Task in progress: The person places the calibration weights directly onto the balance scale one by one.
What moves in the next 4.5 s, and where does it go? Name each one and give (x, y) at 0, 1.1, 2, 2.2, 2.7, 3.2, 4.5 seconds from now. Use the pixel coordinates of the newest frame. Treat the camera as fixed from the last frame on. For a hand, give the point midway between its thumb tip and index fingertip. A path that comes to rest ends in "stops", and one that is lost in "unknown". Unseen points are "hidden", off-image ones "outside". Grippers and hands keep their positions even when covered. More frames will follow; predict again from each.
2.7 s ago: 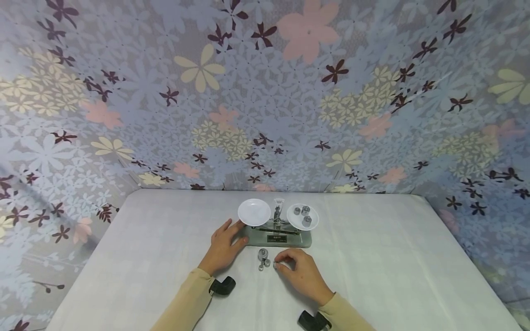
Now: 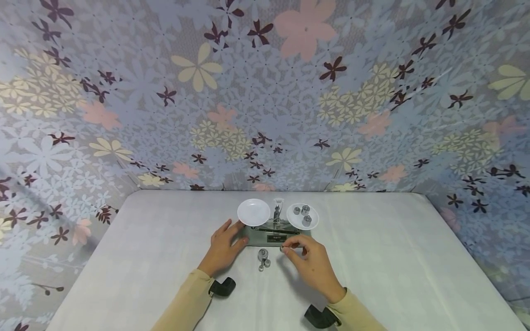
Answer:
medium silver calibration weight: (282, 250) (284, 240) (289, 231) (290, 229) (293, 223) (294, 218) (296, 219)
right hand: (290, 246) (289, 237) (296, 228) (296, 226) (300, 221) (302, 217) (302, 214)

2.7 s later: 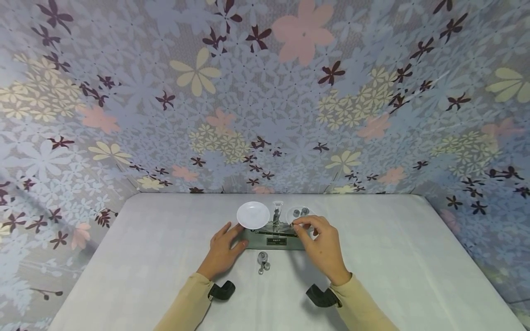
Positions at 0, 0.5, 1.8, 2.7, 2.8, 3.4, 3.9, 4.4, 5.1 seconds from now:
medium silver calibration weight: (292, 226) (293, 221) (296, 221) (295, 222) (295, 222) hidden hidden (301, 219) (301, 219)
right hand: (300, 224) (301, 220) (301, 217) (301, 218) (301, 217) (301, 218) (289, 227) (278, 236) (273, 250)

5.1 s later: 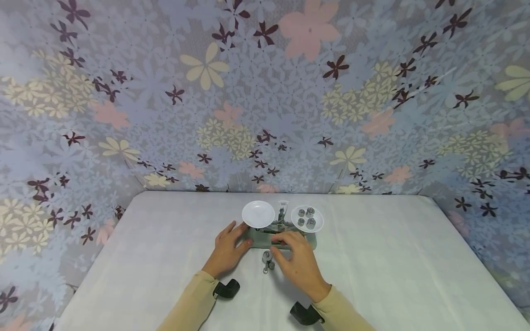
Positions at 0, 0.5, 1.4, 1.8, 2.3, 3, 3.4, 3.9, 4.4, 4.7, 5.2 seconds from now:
large silver calibration weight: (267, 257) (267, 257) (267, 257) (274, 239) (274, 240) (272, 231) (271, 231) (273, 234) (272, 230) (272, 227) (269, 223)
right hand: (277, 243) (274, 237) (277, 236) (277, 237) (277, 236) (276, 230) (275, 231) (276, 230) (276, 227) (276, 224) (273, 220)

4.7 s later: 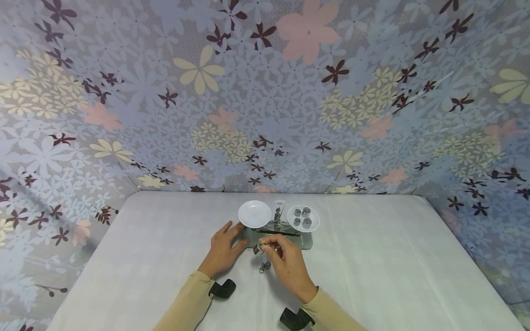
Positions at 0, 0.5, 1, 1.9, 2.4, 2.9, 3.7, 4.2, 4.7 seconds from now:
large silver calibration weight: (258, 249) (254, 244) (252, 238) (249, 226) (248, 220) (247, 216) stops
right hand: (268, 242) (264, 238) (263, 232) (260, 219) (258, 214) (257, 209) (255, 206) stops

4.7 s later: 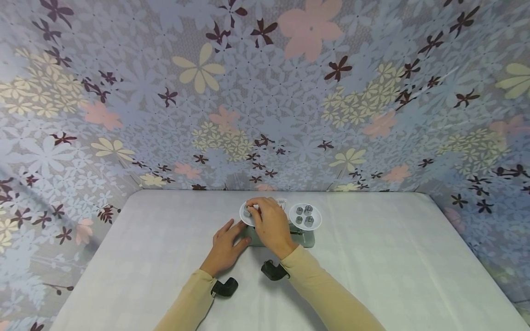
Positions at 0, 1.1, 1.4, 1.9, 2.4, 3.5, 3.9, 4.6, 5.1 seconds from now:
right hand: (255, 204) (255, 203) (257, 203) (262, 206) (264, 215) (269, 235) (271, 240) (273, 248) (273, 252)

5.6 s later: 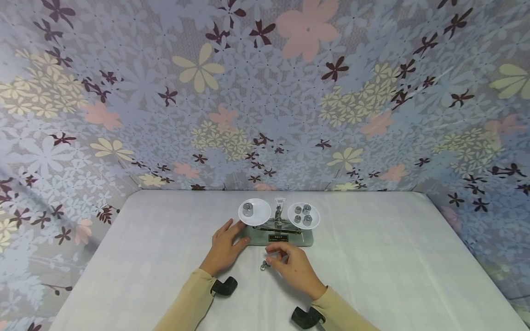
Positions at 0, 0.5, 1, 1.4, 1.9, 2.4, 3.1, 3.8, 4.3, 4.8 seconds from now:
small silver calibration weight: (268, 264) (268, 264) (268, 263) (268, 263) (268, 262) (267, 262) (267, 259) (264, 257) stops

